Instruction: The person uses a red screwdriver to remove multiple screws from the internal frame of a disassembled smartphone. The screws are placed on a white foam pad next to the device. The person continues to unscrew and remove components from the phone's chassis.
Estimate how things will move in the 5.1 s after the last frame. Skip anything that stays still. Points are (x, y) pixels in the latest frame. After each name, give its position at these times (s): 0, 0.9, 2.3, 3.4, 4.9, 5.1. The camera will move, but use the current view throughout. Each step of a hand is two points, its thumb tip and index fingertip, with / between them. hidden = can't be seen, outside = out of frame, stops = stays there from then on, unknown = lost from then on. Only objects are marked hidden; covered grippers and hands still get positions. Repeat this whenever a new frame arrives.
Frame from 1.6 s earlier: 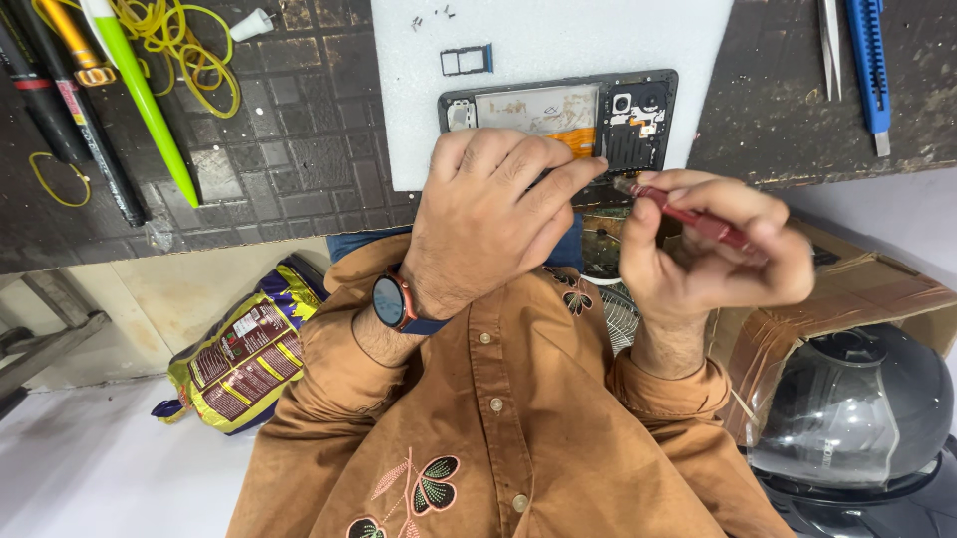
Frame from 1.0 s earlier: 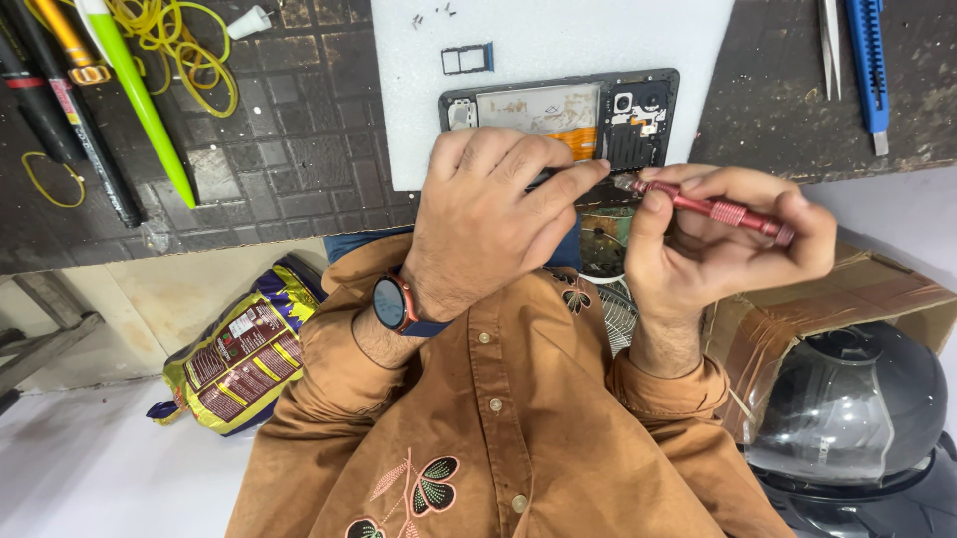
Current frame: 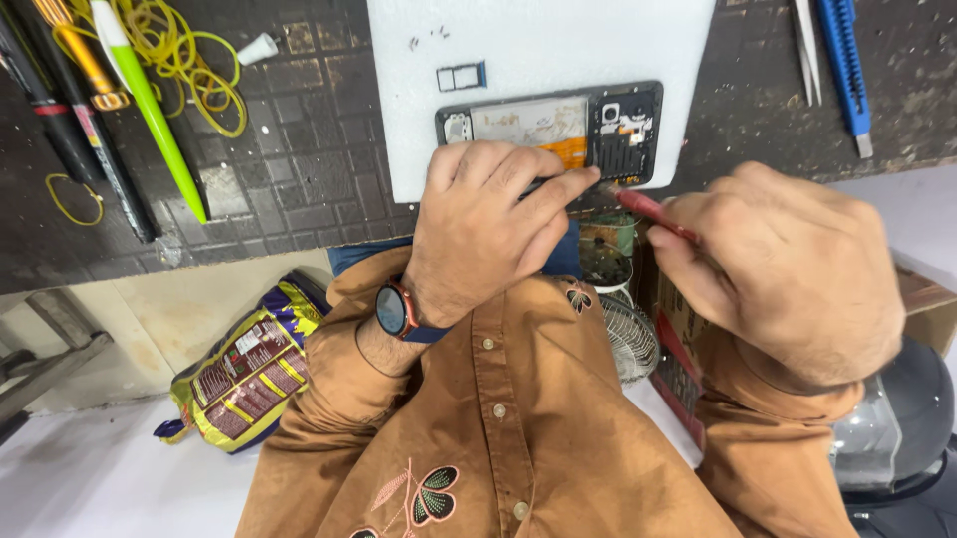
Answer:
red screwdriver: (655, 214) (662, 218) (656, 225) (669, 240) (684, 222) (699, 228)
left hand: (566, 210)/(589, 171) (564, 208)/(585, 172) (554, 209)/(574, 176) (396, 48)/(383, 45) (309, 80)/(338, 102) (312, 129)/(357, 146)
right hand: (645, 238)/(680, 224) (653, 239)/(727, 248) (640, 232)/(691, 223) (635, 222)/(701, 224) (629, 193)/(735, 201) (645, 194)/(782, 214)

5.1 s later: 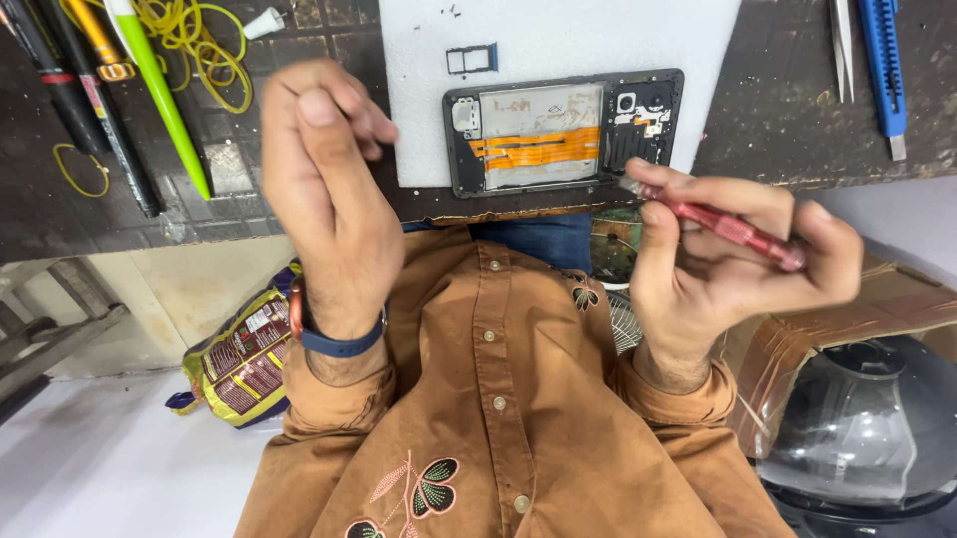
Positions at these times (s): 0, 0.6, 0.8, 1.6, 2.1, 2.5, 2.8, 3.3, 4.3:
red screwdriver: (716, 223) (673, 281) (672, 278) (662, 287) (764, 214) (820, 119) (781, 99) (742, 72) (732, 48)
left hand: (316, 101)/(363, 122) (506, 206)/(525, 234) (500, 201)/(524, 231) (513, 193)/(522, 219) (495, 220)/(502, 167) (502, 161)/(488, 146) (477, 181)/(478, 151) (474, 176)/(472, 144) (477, 166)/(469, 139)
right hand: (661, 185)/(807, 211) (618, 259)/(890, 279) (614, 259)/(837, 287) (597, 254)/(836, 310) (696, 201)/(938, 234) (751, 103)/outside (721, 85)/(927, 135) (721, 98)/(849, 74) (749, 84)/(773, 61)

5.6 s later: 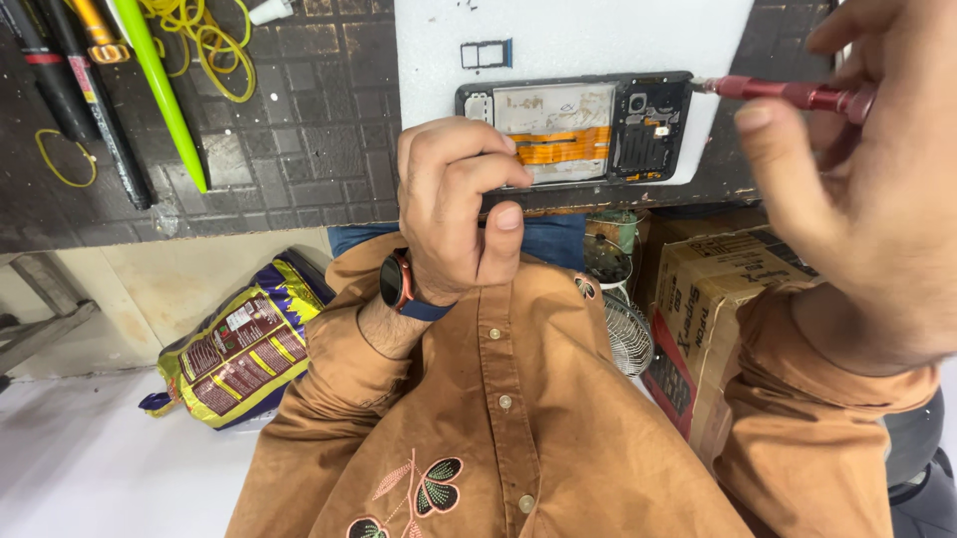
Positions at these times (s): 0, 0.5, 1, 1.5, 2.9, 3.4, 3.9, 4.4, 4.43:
red screwdriver: (785, 93) (790, 73) (811, 85) (801, 89) (717, 255) (698, 288) (816, 158) (748, 113) (747, 112)
left hand: (518, 201)/(516, 170) (513, 195)/(507, 171) (420, 43)/(398, 8) (420, 8)/(403, 8) (549, 212)/(556, 249) (543, 208)/(547, 243) (492, 220)/(520, 197) (432, 175)/(468, 170) (434, 175)/(468, 170)
right hand: (782, 111)/(820, 96) (790, 109)/(828, 89) (748, 84)/(870, 52) (730, 68)/(883, 53) (638, 248)/(884, 256) (593, 263)/(826, 299) (732, 124)/outside (672, 94)/(895, 132) (672, 95)/(890, 133)

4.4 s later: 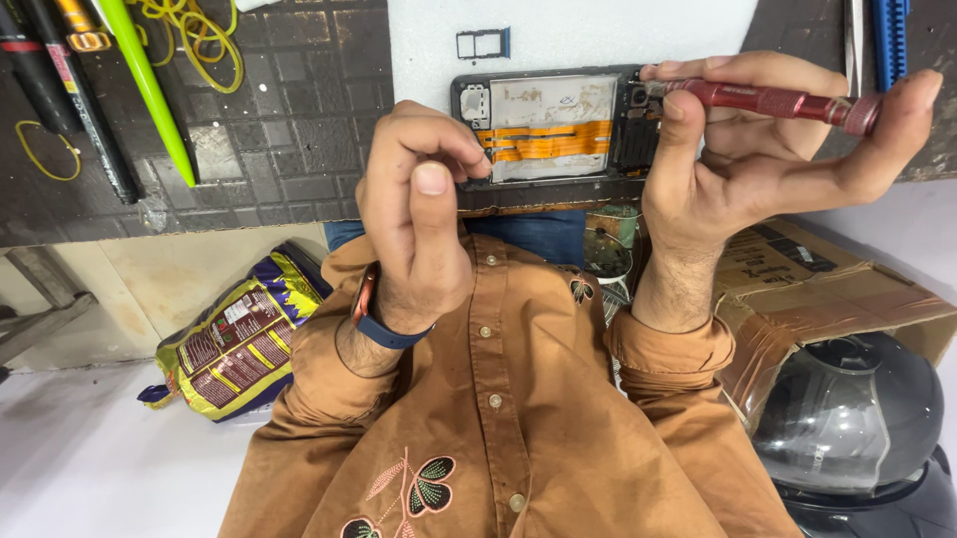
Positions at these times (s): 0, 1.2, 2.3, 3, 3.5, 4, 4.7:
red screwdriver: (760, 100) (717, 78) (726, 85) (724, 78) (727, 77) (719, 52) (620, 57)
left hand: (429, 165)/(465, 160) (447, 139)/(461, 142) (411, 70)/(415, 65) (441, 71)/(464, 60) (462, 69)/(454, 69) (450, 71)/(450, 58) (449, 74)/(456, 51)
right hand: (680, 82)/(914, 122) (732, 90)/(812, 59) (699, 88)/(801, 54) (712, 77)/(794, 43) (696, 83)/(768, 19) (669, 30)/outside (587, 51)/outside

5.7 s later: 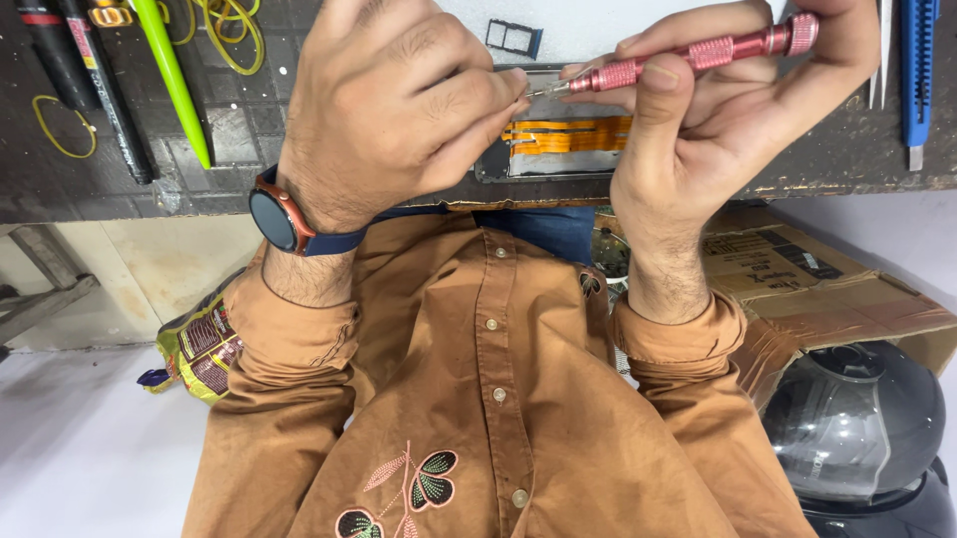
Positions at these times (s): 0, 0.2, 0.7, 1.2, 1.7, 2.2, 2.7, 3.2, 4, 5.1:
red screwdriver: (685, 60) (669, 66) (780, 81) (824, 147) (814, 154) (813, 164) (808, 177) (753, 201) (766, 196) (763, 177)
left hand: (491, 99)/(488, 97) (486, 101)/(484, 103) (472, 115)/(482, 92) (444, 89)/(457, 73) (448, 91)/(460, 81) (446, 97)/(462, 83) (444, 93)/(464, 83) (469, 123)/(477, 104) (494, 175)/(486, 115) (502, 165)/outside
right hand: (650, 49)/outside (637, 56)/outside (778, 73)/(907, 22) (785, 136)/(938, 115) (768, 137)/(953, 131) (762, 145)/(955, 154) (745, 155)/(937, 187) (738, 201)/(809, 215) (751, 204)/(806, 179) (759, 189)/(815, 190)

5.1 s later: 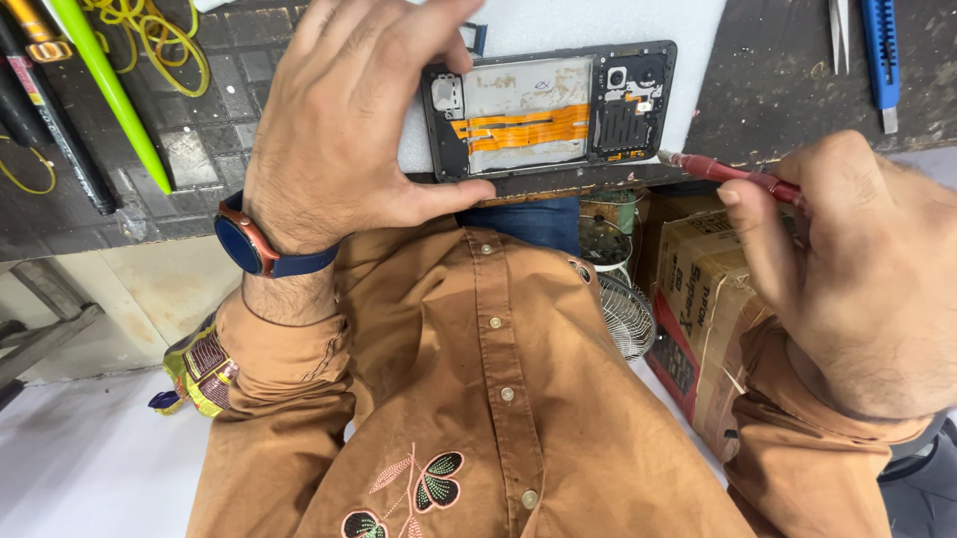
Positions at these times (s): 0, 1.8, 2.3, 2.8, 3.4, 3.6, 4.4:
red screwdriver: (740, 178) (726, 177) (725, 178) (779, 156) (693, 289) (689, 282) (837, 118)
left hand: (476, 184)/(453, 4) outside (365, 8)/(358, 10) (466, 202)/(474, 181) (490, 237)/(518, 257) (501, 237)/(524, 254) (509, 177)/(505, 169)
right hand: (737, 190)/(793, 188) (681, 153)/(750, 156) (681, 151)/(760, 152) (711, 148)/(915, 131) (613, 270)/(858, 284) (615, 273)/(813, 277) (739, 105)/outside

